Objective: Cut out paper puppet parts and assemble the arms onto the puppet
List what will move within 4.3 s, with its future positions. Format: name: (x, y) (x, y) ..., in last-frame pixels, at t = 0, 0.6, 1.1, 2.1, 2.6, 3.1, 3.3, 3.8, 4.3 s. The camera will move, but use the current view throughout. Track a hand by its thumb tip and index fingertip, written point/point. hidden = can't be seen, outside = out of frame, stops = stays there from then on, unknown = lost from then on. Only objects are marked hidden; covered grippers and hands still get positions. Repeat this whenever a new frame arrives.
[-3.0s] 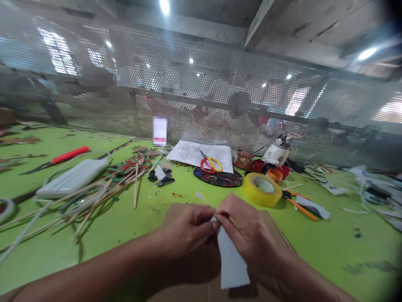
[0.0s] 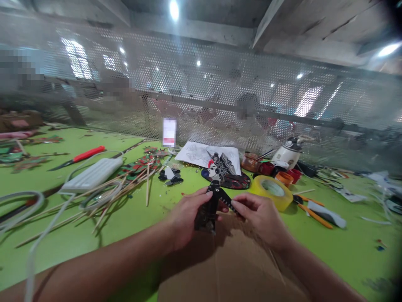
black and white paper puppet: (214, 193) (218, 217) (220, 218) (217, 208) stops
white insulated water bottle: (286, 157) (286, 157) (286, 157) (286, 157) (284, 157) (304, 144) (323, 152) (298, 251) (306, 261)
gray flip-top bottle lid with straw: (293, 143) (293, 143) (293, 143) (293, 143) (291, 145) (319, 127) (354, 124) (319, 199) (333, 220)
left hand: (215, 191)/(223, 197) (211, 198)/(210, 202) (215, 216)/(215, 221) (215, 205)/(211, 219) unknown
right hand: (233, 201)/(230, 205) (236, 210)/(242, 221) (238, 201)/(242, 213) (294, 138)/(297, 137) (287, 140)/(291, 141) (307, 124)/(324, 116) (327, 119)/(347, 105) (298, 196)/(302, 169) (339, 259)/(334, 186)

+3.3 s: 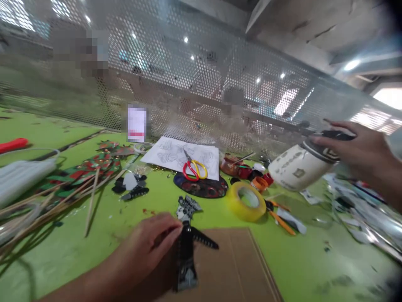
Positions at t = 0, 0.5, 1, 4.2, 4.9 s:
white insulated water bottle: (300, 167) outside outside (254, 295) outside
gray flip-top bottle lid with straw: (330, 143) (298, 240) (308, 266) (286, 282) (303, 281)
left hand: (182, 232)/(184, 237) outside/(236, 253) outside/(282, 242) outside/(280, 247) outside/(286, 257)
right hand: (308, 134)/(326, 121) (278, 242)/(284, 200) outside/(316, 230) outside/(296, 257) (354, 298)/(338, 294)

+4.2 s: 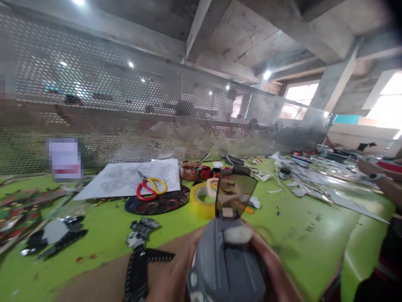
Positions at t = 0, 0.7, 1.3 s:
white insulated water bottle: (210, 289) outside (216, 299)
gray flip-top bottle lid with straw: (229, 258) (227, 251) (227, 245)
right hand: (227, 284)/(233, 232) (241, 240)/(235, 243) (233, 218)/(234, 230)

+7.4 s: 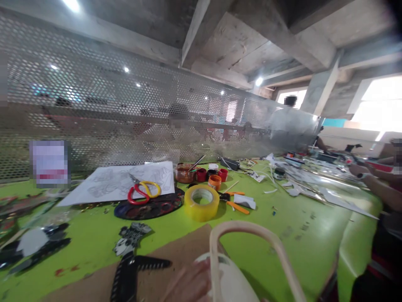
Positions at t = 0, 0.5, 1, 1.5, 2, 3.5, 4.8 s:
gray flip-top bottle lid with straw: hidden hidden (232, 272) (223, 248) (221, 249) hidden (279, 183)

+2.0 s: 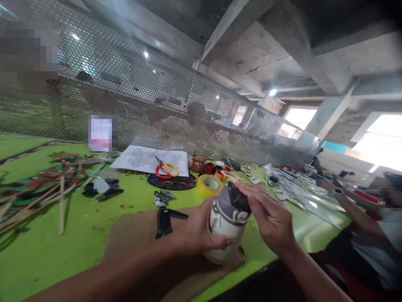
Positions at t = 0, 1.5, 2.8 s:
gray flip-top bottle lid with straw: (234, 201) hidden (272, 181)

